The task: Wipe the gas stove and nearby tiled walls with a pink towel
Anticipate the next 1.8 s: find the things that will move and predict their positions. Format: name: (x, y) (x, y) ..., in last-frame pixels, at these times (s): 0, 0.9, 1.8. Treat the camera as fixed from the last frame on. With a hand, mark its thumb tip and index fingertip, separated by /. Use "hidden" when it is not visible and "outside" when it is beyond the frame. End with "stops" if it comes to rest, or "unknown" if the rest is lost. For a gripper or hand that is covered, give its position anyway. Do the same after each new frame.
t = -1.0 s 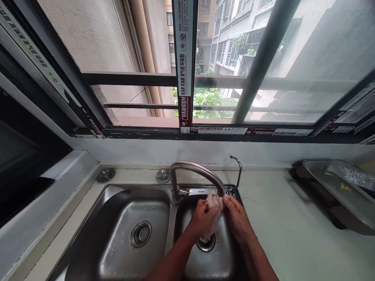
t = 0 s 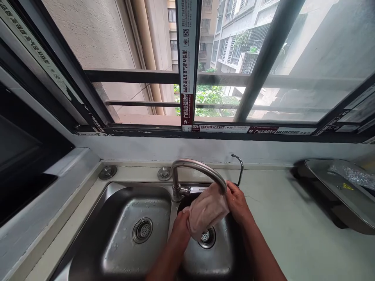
pink towel: (207, 210) (211, 208) (224, 212)
left hand: (194, 209)/(191, 211) (225, 200)/(223, 205) (212, 194)/(214, 200)
right hand: (220, 185)/(214, 184) (214, 210)/(214, 196) (239, 204)/(226, 200)

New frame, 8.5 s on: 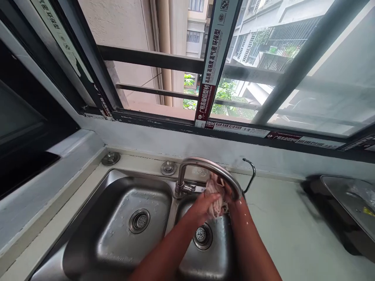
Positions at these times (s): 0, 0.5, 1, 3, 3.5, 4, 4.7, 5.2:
pink towel: (216, 197) (246, 221) (226, 224) (204, 237) (207, 271) outside outside (210, 264)
left hand: (220, 194)/(220, 194) (239, 170)/(243, 176) (213, 193)/(214, 189) unknown

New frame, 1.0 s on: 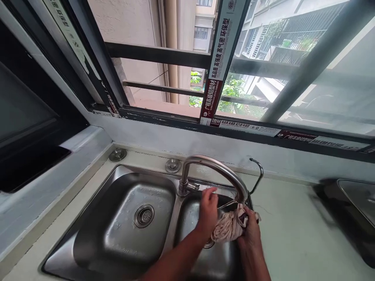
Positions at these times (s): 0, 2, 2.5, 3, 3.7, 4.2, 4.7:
pink towel: (230, 225) (207, 236) (209, 270) outside outside (213, 264) (193, 274)
right hand: (243, 208)/(241, 208) (201, 224)/(198, 221) (233, 234)/(214, 234) outside (198, 252)/(208, 266) (207, 237)/(211, 247) (187, 250)/(187, 236)

